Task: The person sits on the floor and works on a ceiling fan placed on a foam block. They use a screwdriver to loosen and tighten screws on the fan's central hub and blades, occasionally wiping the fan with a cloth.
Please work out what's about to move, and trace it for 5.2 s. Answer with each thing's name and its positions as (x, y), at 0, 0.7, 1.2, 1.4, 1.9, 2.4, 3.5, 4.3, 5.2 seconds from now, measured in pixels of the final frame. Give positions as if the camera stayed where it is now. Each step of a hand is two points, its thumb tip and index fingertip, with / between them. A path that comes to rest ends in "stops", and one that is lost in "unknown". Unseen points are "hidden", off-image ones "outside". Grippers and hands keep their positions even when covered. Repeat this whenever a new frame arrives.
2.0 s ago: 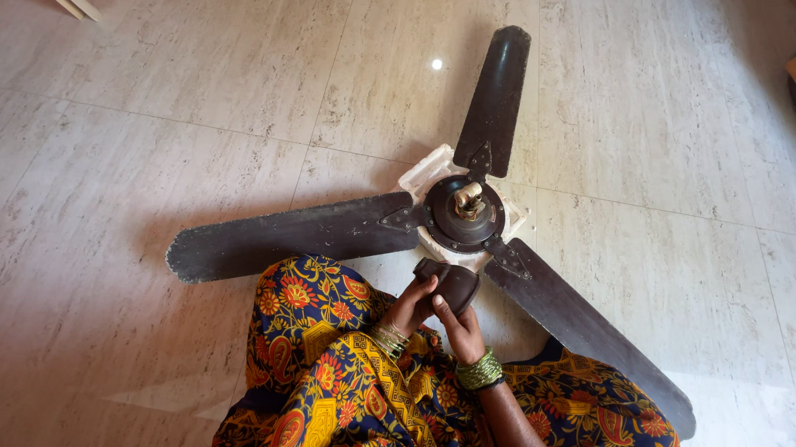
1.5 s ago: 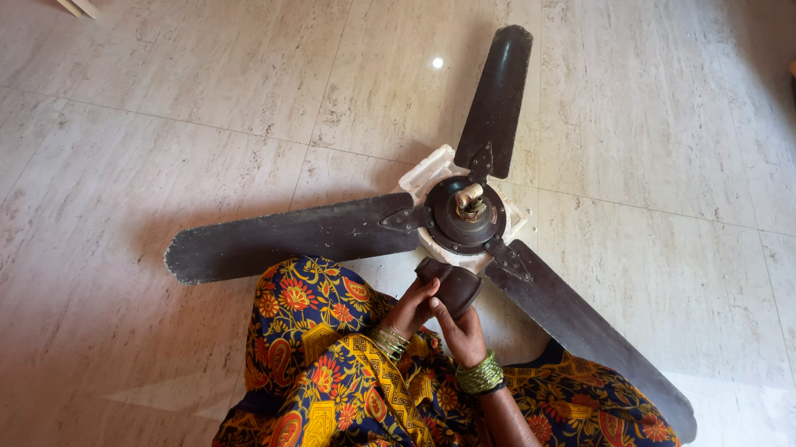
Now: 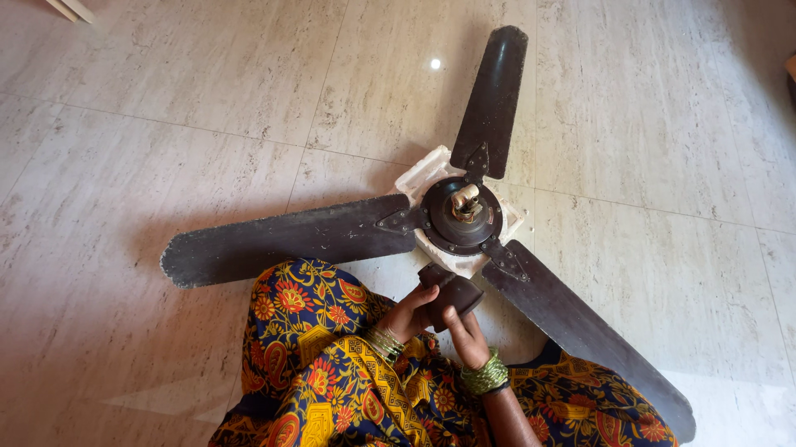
dark brown cone-shaped fan canopy: (450, 294) (445, 292) (439, 281) (437, 279) (440, 276) (443, 275) (421, 250) (476, 200) (476, 199)
left hand: (433, 288)/(453, 282) (429, 281)/(449, 277) (417, 274)/(440, 268) (418, 278)/(440, 274) (426, 275)/(442, 270) (429, 276)/(441, 269) (426, 256)/(404, 232) (485, 224)/(467, 177) (485, 225)/(467, 179)
right hand: (451, 305)/(444, 287) (411, 324)/(433, 286) (448, 302)/(440, 286) (422, 313)/(432, 294) (424, 310)/(430, 296) (427, 307)/(432, 289) (453, 290)/(450, 286) (428, 297)/(431, 291) (424, 303)/(427, 294)

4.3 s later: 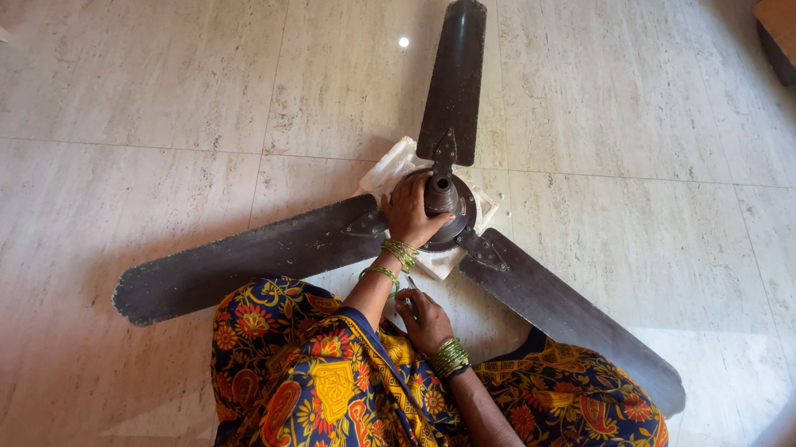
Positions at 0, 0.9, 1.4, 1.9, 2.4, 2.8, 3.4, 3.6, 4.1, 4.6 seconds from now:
black-handled screwdriver: (413, 286) (413, 286) (413, 286) (417, 294) (421, 301) (426, 312) (448, 326) (470, 299) (489, 254) (486, 251)
small grey cloth: hidden hidden hidden hidden (407, 313) (402, 302) (363, 293) stops
left hand: (452, 219)/(427, 172) (453, 220)/(428, 173) (453, 226)/(418, 167) (410, 271)/(403, 245) (407, 289)/(401, 267) (408, 300)/(404, 279) (417, 294)/(414, 276) (420, 295)/(415, 277) (422, 304)/(420, 281) (419, 273)/(417, 258)
right hand: (399, 306)/(402, 298) (396, 312)/(398, 302) (395, 312)/(397, 300) (400, 311)/(399, 296) (428, 314)/(432, 309) (431, 316)/(433, 304) (457, 329)/(453, 310) (484, 300)/(476, 288) (502, 260)/(502, 244) (497, 259)/(495, 242)

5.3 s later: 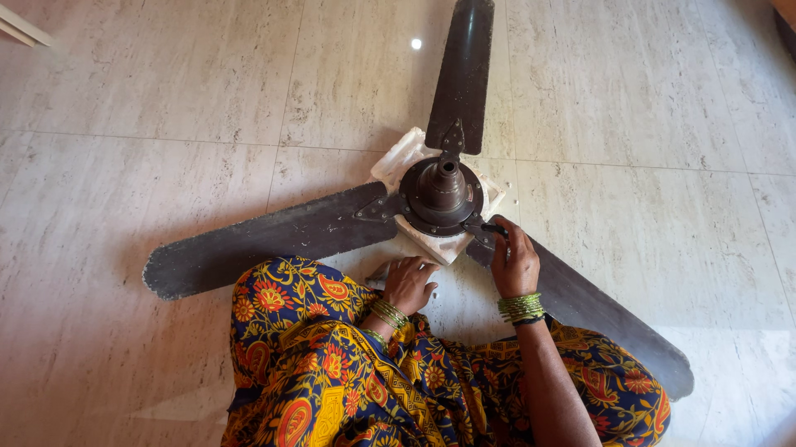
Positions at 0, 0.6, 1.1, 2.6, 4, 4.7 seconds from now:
black-handled screwdriver: (491, 227) (494, 221) (490, 215) (490, 213) (470, 216) (478, 212)
left hand: (434, 285)/(435, 266) (434, 287)/(435, 266) (433, 292)/(428, 253) (442, 273)/(422, 243) stops
right hand: (500, 234)/(501, 218) (502, 223)/(508, 211) (494, 215)/(502, 198) (492, 213)/(502, 195) (476, 211)/(467, 194) (489, 209)/(484, 190)

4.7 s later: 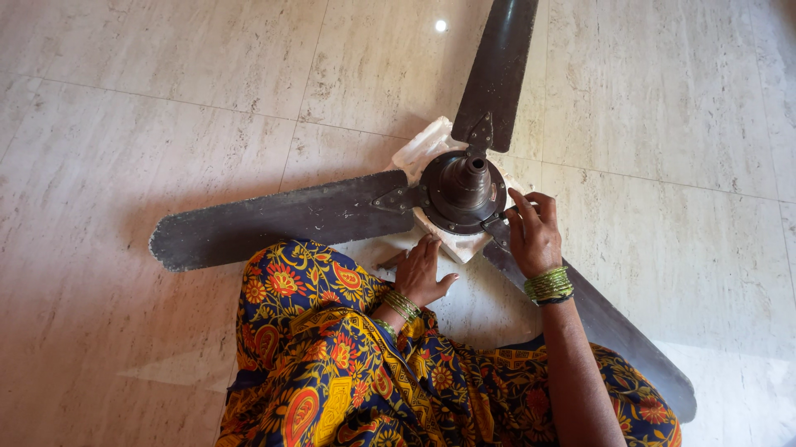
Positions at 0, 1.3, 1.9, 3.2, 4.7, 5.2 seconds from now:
right hand: (514, 213)/(512, 192) (514, 210)/(517, 204) (515, 211)/(519, 205) (522, 212)/(520, 203) (529, 222)/(524, 212) (536, 225)/(531, 214)

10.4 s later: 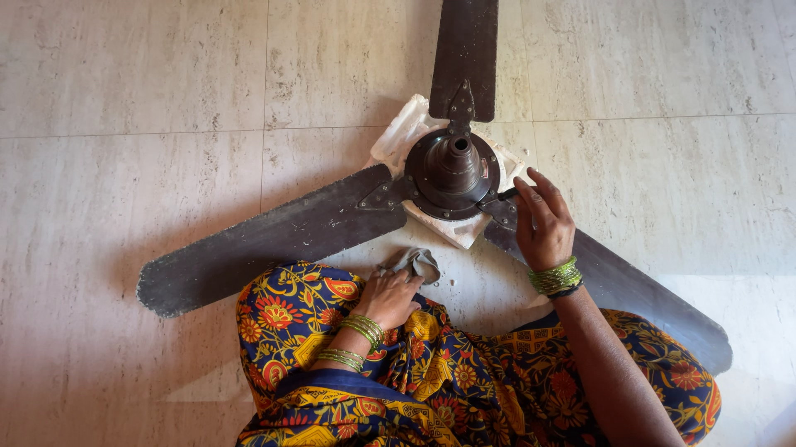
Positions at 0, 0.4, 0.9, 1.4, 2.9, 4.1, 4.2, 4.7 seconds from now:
black-handled screwdriver: (504, 195) (505, 194) (505, 195) (505, 196) (508, 200) (531, 175) (533, 164) (533, 164)
left hand: (418, 306)/(419, 277) (417, 306)/(419, 277) (417, 306)/(419, 278) (417, 306)/(419, 277) (419, 301)/(420, 273) (478, 202)/(477, 196) stops
right hand: (523, 198)/(517, 181) (526, 195)/(521, 181) (526, 195)/(521, 183) (525, 195)/(519, 182) (530, 197)/(516, 179) (553, 201)/(553, 194) (547, 207)/(550, 195) (575, 191)/(599, 164)

